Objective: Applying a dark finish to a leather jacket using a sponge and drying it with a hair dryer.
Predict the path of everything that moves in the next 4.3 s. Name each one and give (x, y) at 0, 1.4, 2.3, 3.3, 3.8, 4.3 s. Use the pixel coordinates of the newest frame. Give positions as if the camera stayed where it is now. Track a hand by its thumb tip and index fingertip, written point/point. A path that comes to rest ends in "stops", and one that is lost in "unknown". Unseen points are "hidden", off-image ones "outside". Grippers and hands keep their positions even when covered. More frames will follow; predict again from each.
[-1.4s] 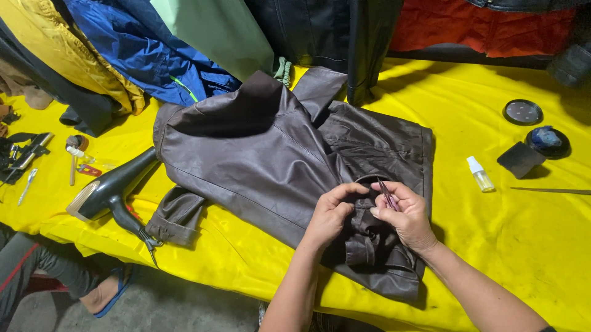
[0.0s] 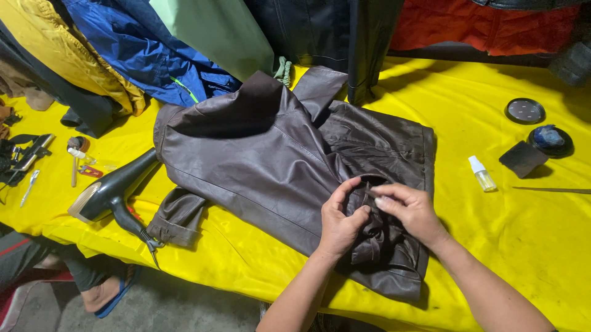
pink thread snips: (380, 196) (447, 156) (465, 159) (399, 197) (405, 219) hidden
left hand: (368, 210)/(358, 179) (379, 213)/(363, 175) (379, 209)/(344, 165) (375, 213)/(351, 171) (370, 213)/(348, 174) (377, 203)/(358, 169)
right hand: (376, 202)/(371, 190) (434, 153)/(430, 143) (449, 156)/(446, 151) (383, 201)/(374, 192) (388, 219)/(389, 221) (507, 177)/(511, 176)

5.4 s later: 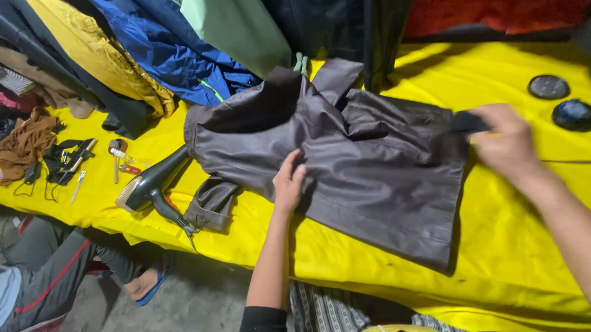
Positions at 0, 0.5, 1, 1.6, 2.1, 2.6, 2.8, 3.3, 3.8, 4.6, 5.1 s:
dark sponge: (469, 123) hidden hidden (395, 196) (404, 166) hidden hidden hidden (434, 243) (441, 211) (445, 193)
left hand: (301, 168)/(297, 152) (313, 184)/(317, 155) (334, 187)/(317, 155) (334, 189)/(329, 160) (339, 194)/(330, 160) stops
right hand: (475, 134)/(472, 113) (359, 195)/(358, 201) (389, 211)/(377, 211) (401, 187)/(388, 193) (411, 164)/(396, 166) (410, 160)/(402, 164) (394, 174)/(391, 175) (425, 211)/(416, 209) (443, 243)/(435, 246) (429, 187)/(414, 178) (454, 194)/(443, 196)

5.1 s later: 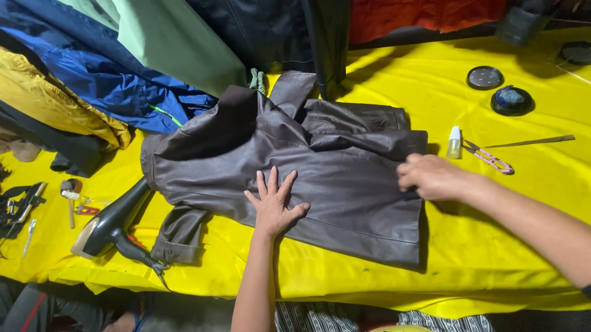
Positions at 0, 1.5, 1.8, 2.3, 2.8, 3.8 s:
dark sponge: (410, 189) hidden (374, 175) (357, 183) (487, 88) (472, 116)
left hand: (309, 207)/(295, 173) (307, 206)/(294, 172) (308, 206)/(294, 172) (307, 207)/(294, 172) (306, 202)/(296, 172) (108, 237)/(103, 251)
right hand: (418, 188)/(409, 191) (403, 183)/(397, 185) (384, 171)/(374, 171) (363, 177)/(358, 181) (483, 99)/(497, 76) unknown

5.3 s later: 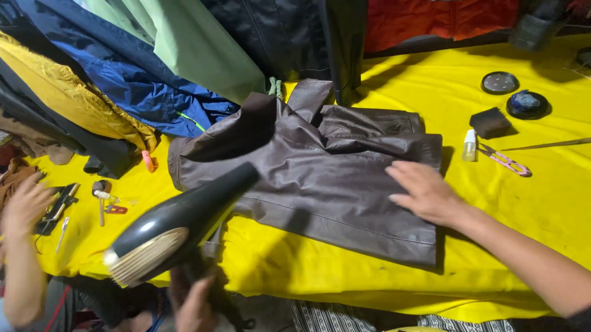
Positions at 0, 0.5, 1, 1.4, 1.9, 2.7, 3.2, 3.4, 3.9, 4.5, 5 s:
black and gold hair dryer: (180, 227) (300, 222) (285, 223) (290, 232) (249, 226) (217, 223) (106, 224) (121, 224) (136, 220) (141, 215) (128, 192)
left hand: (211, 274)/(194, 254) (303, 278)/(297, 263) (295, 278)/(286, 257) (296, 278)/(284, 260) (271, 272)/(266, 256) (232, 269)/(228, 256) (121, 244)/(126, 247) (133, 241)/(137, 243) (143, 239)/(148, 248) (147, 232)/(129, 250) (232, 139)/(217, 123)
right hand: (395, 196)/(391, 169) (348, 215)/(340, 186) (388, 228)/(374, 201) (403, 250)/(385, 220) (337, 211)/(326, 186) (392, 225)/(378, 196) (415, 221)/(405, 191) (415, 221)/(405, 192) (414, 221)/(405, 192) (419, 159)/(432, 159) (414, 225)/(400, 227)

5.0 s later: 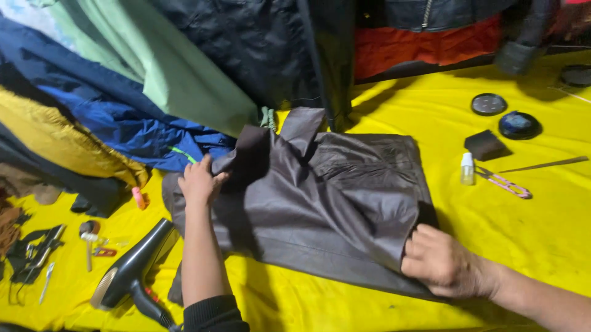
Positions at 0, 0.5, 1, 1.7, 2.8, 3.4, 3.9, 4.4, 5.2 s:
dark brown leather jacket: (305, 205) (318, 177) (317, 197) (325, 198) (333, 214) stops
dark sponge: (487, 146) (487, 146) (487, 146) (487, 146) (487, 146) (487, 146) (487, 146) (487, 146) (348, 246)
left hand: (225, 173)/(209, 157) (106, 215)/(104, 206) (160, 201)/(147, 172) (205, 209)/(180, 211) (317, 255)/(288, 215) (318, 258)/(289, 217) (317, 259)/(288, 215) (320, 270)/(290, 217) (322, 273)/(289, 217)
right hand: (418, 261)/(404, 261) (492, 63)/(493, 65) (414, 86)/(422, 93) (336, 242)/(330, 234) (330, 215)/(326, 193) (380, 272)/(359, 243) (471, 218)/(458, 201) (497, 197)/(487, 190) (361, 246)/(342, 238)

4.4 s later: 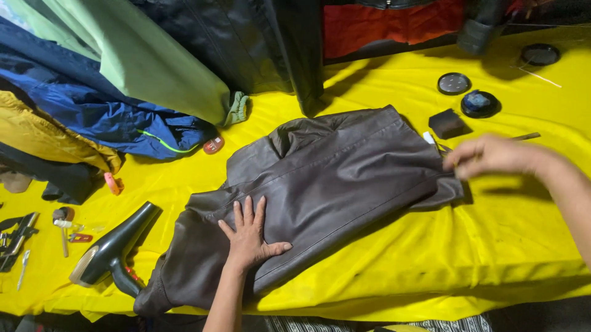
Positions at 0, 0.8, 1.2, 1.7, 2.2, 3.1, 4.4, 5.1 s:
dark sponge: (446, 124) (316, 224) (357, 196) (335, 201) (304, 193) (317, 176) (342, 167) (326, 185)
right hand: (457, 175)/(449, 168) (329, 224)/(311, 218) (362, 198)/(348, 189) (336, 198)/(325, 193) (314, 195)/(300, 187) (318, 173)/(308, 168) (345, 167)/(333, 161) (294, 200)/(282, 198)

